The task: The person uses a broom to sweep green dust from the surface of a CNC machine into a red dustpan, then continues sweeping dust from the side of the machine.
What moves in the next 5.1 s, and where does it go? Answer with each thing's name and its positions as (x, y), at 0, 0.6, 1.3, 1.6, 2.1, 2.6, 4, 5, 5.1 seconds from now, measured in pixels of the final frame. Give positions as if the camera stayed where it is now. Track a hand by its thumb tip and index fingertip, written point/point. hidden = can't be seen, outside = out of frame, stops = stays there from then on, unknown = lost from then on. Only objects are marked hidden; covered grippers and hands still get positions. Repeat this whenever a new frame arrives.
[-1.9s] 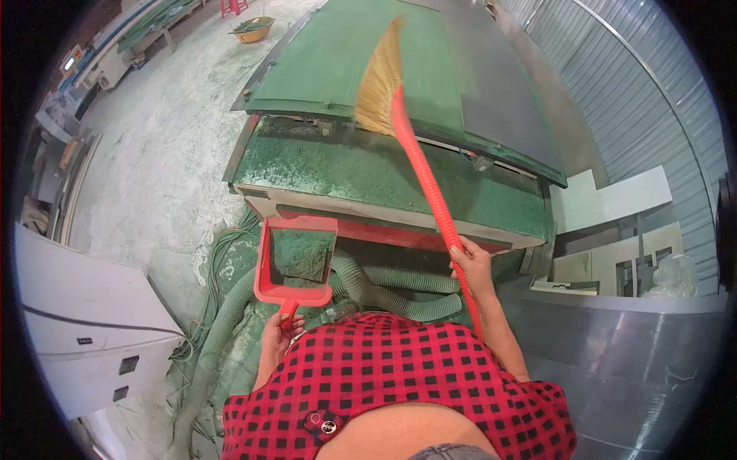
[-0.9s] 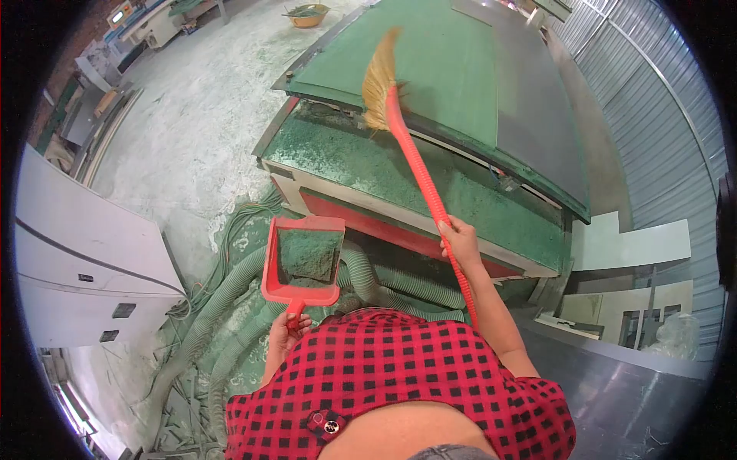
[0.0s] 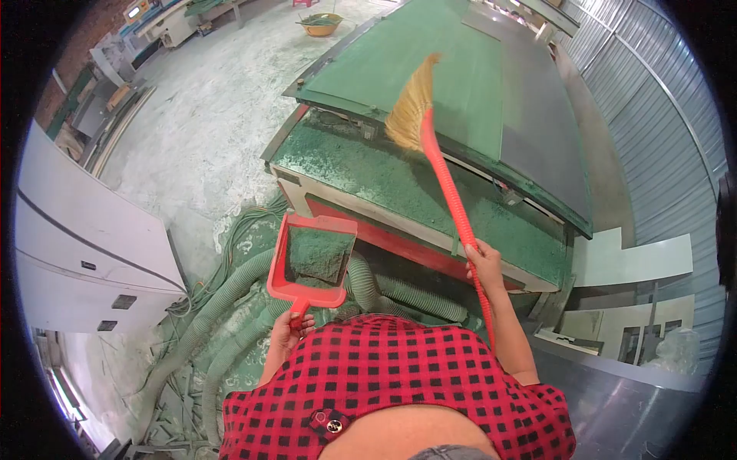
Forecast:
straw broom with red handle: (448, 186) (436, 163) (381, 110) (433, 112) (457, 118) (457, 152) (479, 156) (524, 235) (504, 228)
red plastic dustpan: (313, 261) (304, 272) (278, 275) (284, 266) (304, 257) (303, 261) (325, 255) stops
left hand: (294, 314)/(303, 310) (291, 325)/(299, 321) (274, 328)/(283, 324) (274, 319)/(284, 316) (284, 311)/(294, 307) (286, 313)/(295, 310) (298, 305)/(308, 303) stops
right hand: (469, 245)/(465, 242) (468, 244)/(468, 234) (386, 117)/(393, 114) (451, 122)/(458, 118) (510, 152)/(512, 139) (503, 178)/(506, 163) (510, 179)/(511, 170) (544, 285)/(550, 273) (528, 279)/(534, 267)

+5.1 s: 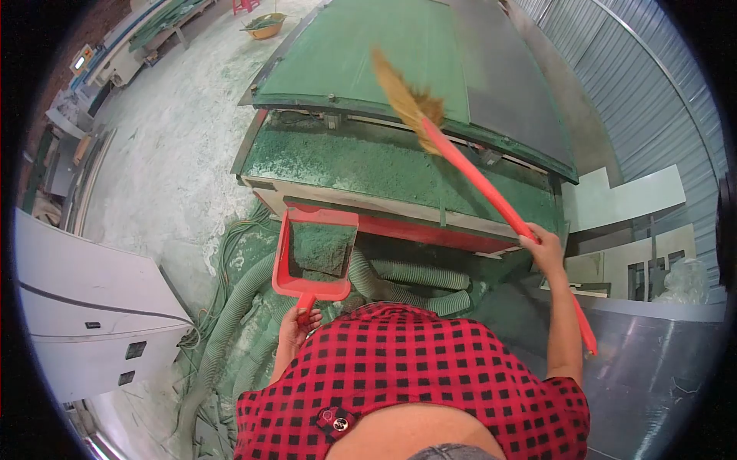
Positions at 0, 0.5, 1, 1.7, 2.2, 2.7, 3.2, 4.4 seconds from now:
straw broom with red handle: (488, 191) (436, 169) (425, 173) (317, 219) (344, 213) (390, 225) (443, 232) (459, 251)
red plastic dustpan: (314, 254) (311, 257) (306, 258) (289, 277) (299, 270) (313, 253) (332, 249) (364, 254)
left hand: (301, 309)/(308, 304) (300, 311)/(307, 306) (298, 311)/(304, 306) (286, 333)/(297, 330) (288, 325)/(298, 326) (295, 305)/(303, 303) (310, 291)/(317, 291) (337, 290)/(345, 291)
right hand: (523, 238)/(526, 225) (489, 214)/(493, 196) (478, 218)/(483, 202) (321, 223)/(321, 220) (356, 228)/(352, 222) (420, 271)/(413, 261) (470, 292)/(461, 279) (488, 318)/(478, 297)

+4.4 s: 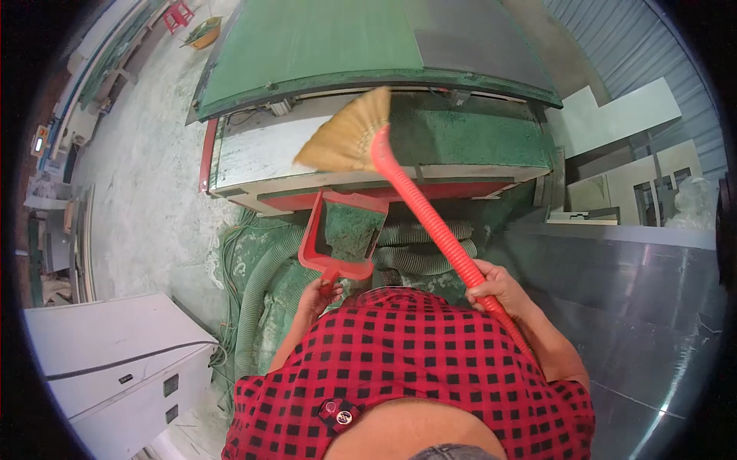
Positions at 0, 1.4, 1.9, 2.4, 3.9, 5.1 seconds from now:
straw broom with red handle: (428, 219) (485, 156) (459, 151) (454, 162) (452, 144) (423, 152)
red plastic dustpan: (343, 236) (359, 225) (367, 227) (371, 225) (358, 225) (334, 227)
left hand: (325, 280)/(334, 278) (357, 272)/(363, 269) (377, 266)/(380, 266) (384, 270)/(385, 267) (370, 277)/(369, 271) (342, 274)/(345, 272)
right hand: (476, 290)/(462, 266) (526, 189)/(523, 167) (512, 195)/(510, 172) (521, 248)/(525, 226) (504, 169)/(503, 152) (466, 170)/(465, 152)

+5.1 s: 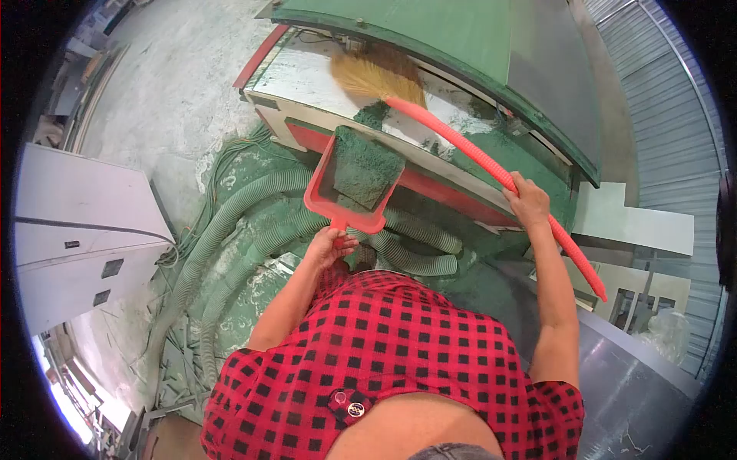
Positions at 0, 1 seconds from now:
straw broom with red handle: (478, 155) (560, 205)
red plastic dustpan: (356, 181) (377, 194)
right hand: (508, 192)/(515, 176) (529, 318)/(539, 313)

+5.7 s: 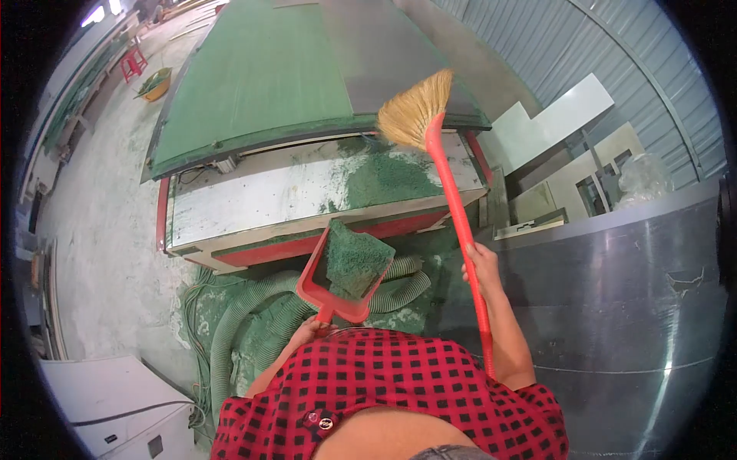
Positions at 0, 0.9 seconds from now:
straw broom with red handle: (457, 210) (376, 162)
right hand: (470, 246)/(465, 245) (410, 183)/(417, 171)

